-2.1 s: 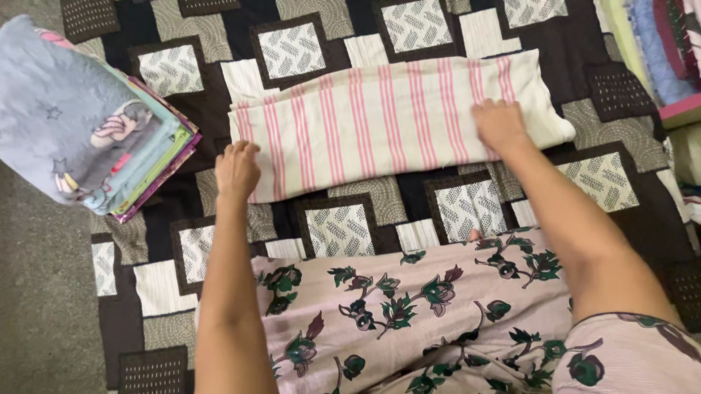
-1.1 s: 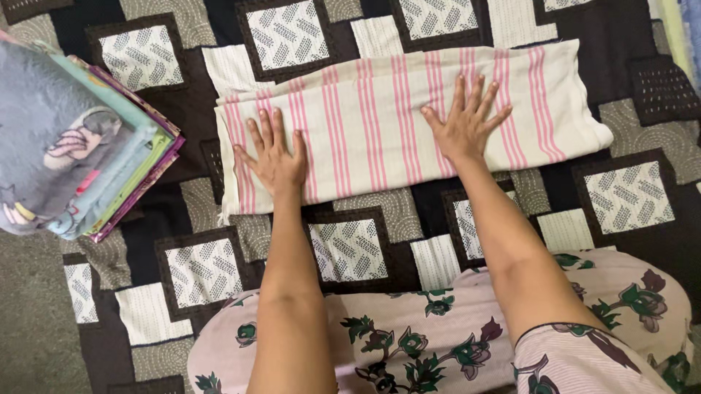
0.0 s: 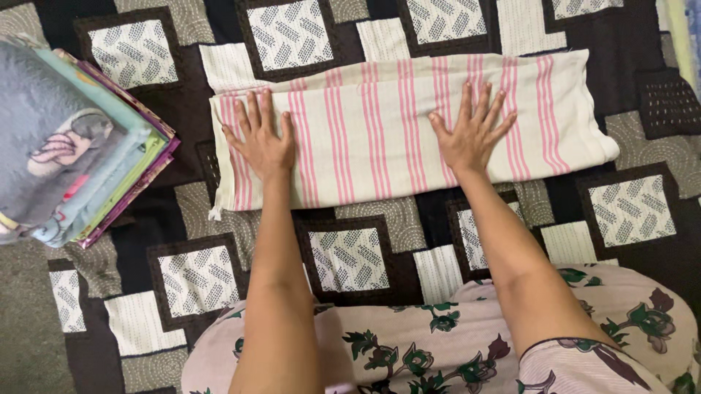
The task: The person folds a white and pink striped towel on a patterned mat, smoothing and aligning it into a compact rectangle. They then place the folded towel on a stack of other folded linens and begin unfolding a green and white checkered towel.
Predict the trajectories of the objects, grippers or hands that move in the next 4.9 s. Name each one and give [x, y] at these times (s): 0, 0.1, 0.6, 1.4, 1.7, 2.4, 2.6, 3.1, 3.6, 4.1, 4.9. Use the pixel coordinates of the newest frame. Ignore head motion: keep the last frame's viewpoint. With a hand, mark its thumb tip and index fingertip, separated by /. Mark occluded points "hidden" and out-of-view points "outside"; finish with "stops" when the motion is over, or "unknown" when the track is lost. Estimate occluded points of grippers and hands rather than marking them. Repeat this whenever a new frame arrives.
white and pink striped towel: [405, 130] [405, 130] [405, 130] [405, 130] [405, 130] [405, 130] [405, 130] [405, 130] [405, 130] [397, 125] [415, 163]
left hand: [285, 110]/[264, 89] [285, 111]/[265, 89] [283, 113]/[263, 90] [281, 114]/[262, 92] [280, 114]/[261, 91] [287, 115]/[268, 93] [274, 111]/[261, 94] [217, 102]/[203, 106] [217, 105]/[207, 103] [240, 133]/[211, 150] [226, 220]/[219, 186]
right hand: [431, 112]/[471, 80] [432, 112]/[471, 81] [432, 112]/[469, 81] [430, 112]/[467, 81] [430, 112]/[468, 81] [342, 105]/[365, 69] [346, 104]/[367, 69] [354, 102]/[368, 70] [355, 101]/[367, 70] [343, 97]/[357, 62] [467, 155]/[481, 129]

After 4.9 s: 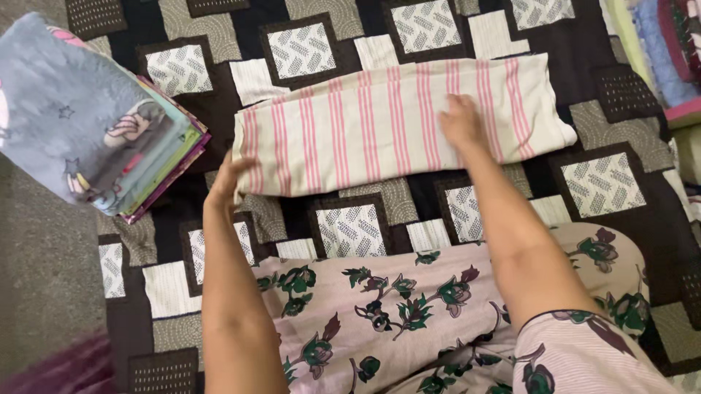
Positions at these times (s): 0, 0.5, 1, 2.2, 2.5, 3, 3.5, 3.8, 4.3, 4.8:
white and pink striped towel: [399, 124] [451, 111] [459, 107] [433, 114] [453, 107] [482, 107] [476, 107] [474, 107] [379, 99] [380, 94]
left hand: [254, 160]/[250, 142] [407, 120]/[405, 100] [350, 125]/[328, 126] [342, 134]/[321, 129] [390, 106]/[363, 78] [477, 114]/[472, 93] [443, 122]/[419, 113] [446, 119]/[430, 110] [348, 126]/[319, 111] [370, 107]/[361, 85]
right hand: [437, 111]/[446, 93] [449, 93]/[420, 103] [427, 115]/[439, 100] [415, 118]/[431, 107] [419, 93]/[432, 83] [526, 96]/[500, 103] [509, 124]/[521, 123] [489, 122]/[517, 118] [424, 116]/[438, 85] [371, 99]/[392, 69]

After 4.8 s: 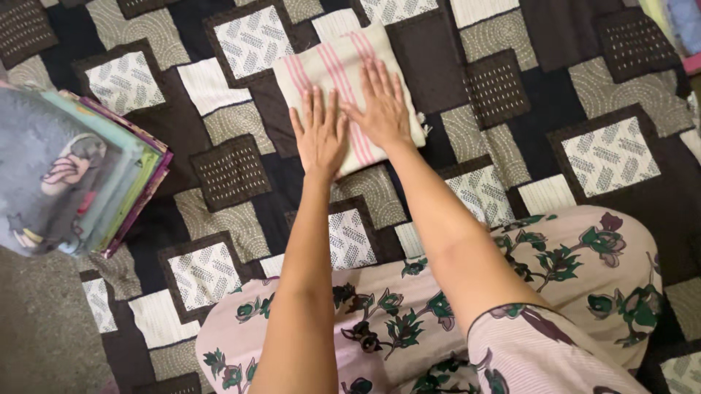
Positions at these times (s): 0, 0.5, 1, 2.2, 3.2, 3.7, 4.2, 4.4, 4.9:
left hand: [340, 116]/[328, 90] [341, 116]/[324, 90] [337, 116]/[322, 90] [339, 115]/[325, 91] [337, 115]/[322, 92] [336, 113]/[303, 92] stops

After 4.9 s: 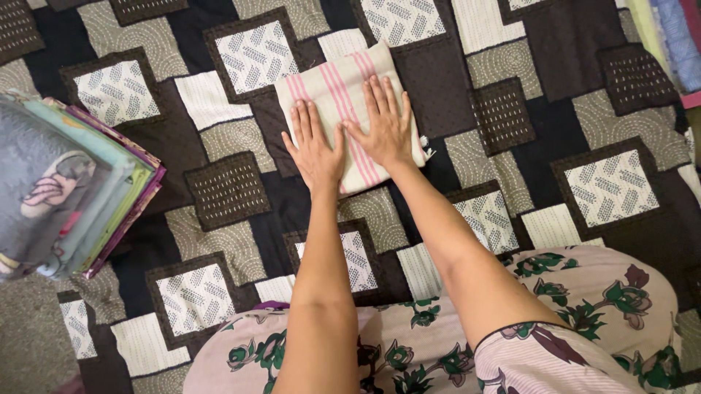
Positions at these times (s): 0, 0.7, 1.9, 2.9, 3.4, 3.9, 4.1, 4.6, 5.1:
white and pink striped towel: [350, 118] [350, 118] [363, 80] [362, 124] [355, 129] [305, 172] [267, 178] [344, 167] [339, 153]
left hand: [338, 123]/[307, 100] [336, 126]/[307, 101] [276, 187]/[270, 176] [317, 197]/[319, 194] [330, 174]/[313, 158] [260, 221]/[250, 195] [231, 247]/[209, 211] [304, 216]/[287, 196] [331, 158]/[311, 131]
right hand: [346, 122]/[368, 79] [378, 100]/[406, 97] [367, 135]/[347, 119] [411, 179]/[416, 170] [400, 163]/[411, 146] [355, 178]/[348, 149] [329, 198]/[323, 152] [401, 189]/[420, 143] [334, 129]/[330, 92]

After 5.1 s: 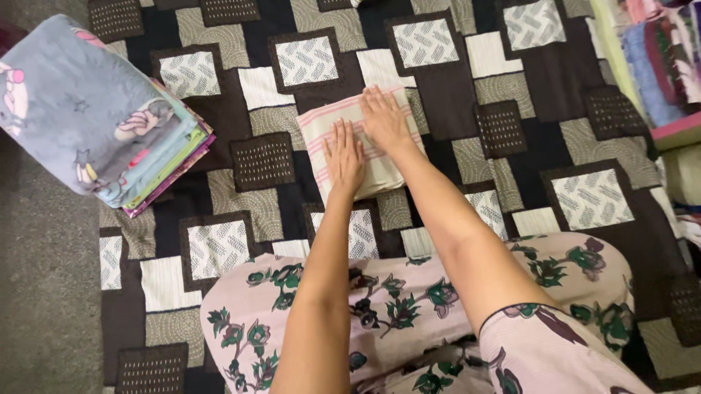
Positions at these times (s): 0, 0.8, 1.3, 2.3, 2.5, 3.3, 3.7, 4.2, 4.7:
white and pink striped towel: [360, 143] [360, 143] [360, 143] [360, 143] [360, 143] [360, 143] [358, 130] [368, 123] [368, 115]
left hand: [359, 141]/[348, 119] [363, 143]/[350, 121] [366, 132]/[353, 111] [361, 130]/[355, 109] [361, 130]/[355, 108] [353, 125]/[337, 105] [301, 97]/[304, 106] [304, 161]/[319, 157] [369, 127]/[359, 106]
right hand: [363, 124]/[364, 96] [367, 130]/[378, 100] [370, 133]/[377, 103] [369, 131]/[377, 102] [368, 131]/[376, 102] [386, 118]/[397, 103] [390, 79]/[395, 78] [437, 140]/[424, 134] [370, 118]/[380, 89]

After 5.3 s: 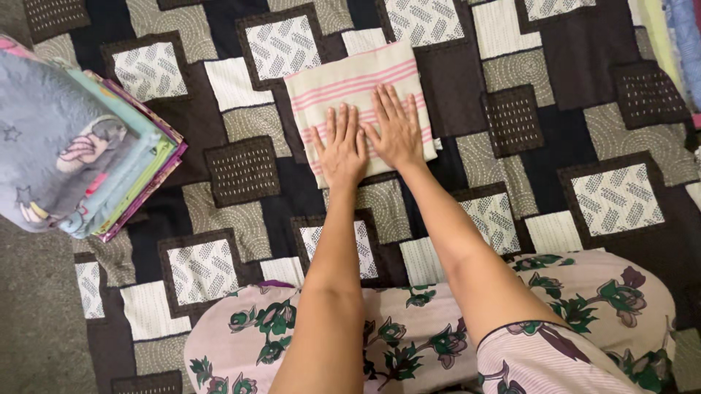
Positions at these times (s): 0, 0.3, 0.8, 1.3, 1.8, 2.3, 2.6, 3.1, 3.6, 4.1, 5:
left hand: [360, 131]/[352, 105] [360, 130]/[352, 107] [358, 131]/[351, 106] [358, 132]/[352, 110] [363, 132]/[359, 108] [364, 134]/[362, 113] [368, 134]/[359, 110] [353, 126]/[327, 103] [336, 123]/[306, 114] stops
right hand: [364, 124]/[376, 88] [364, 125]/[375, 89] [369, 120]/[376, 91] [376, 119]/[379, 94] [376, 120]/[379, 95] [377, 119]/[380, 94] [376, 120]/[380, 95] [385, 109]/[404, 81] [390, 108]/[415, 85] [390, 104]/[414, 83] [392, 105]/[424, 87]

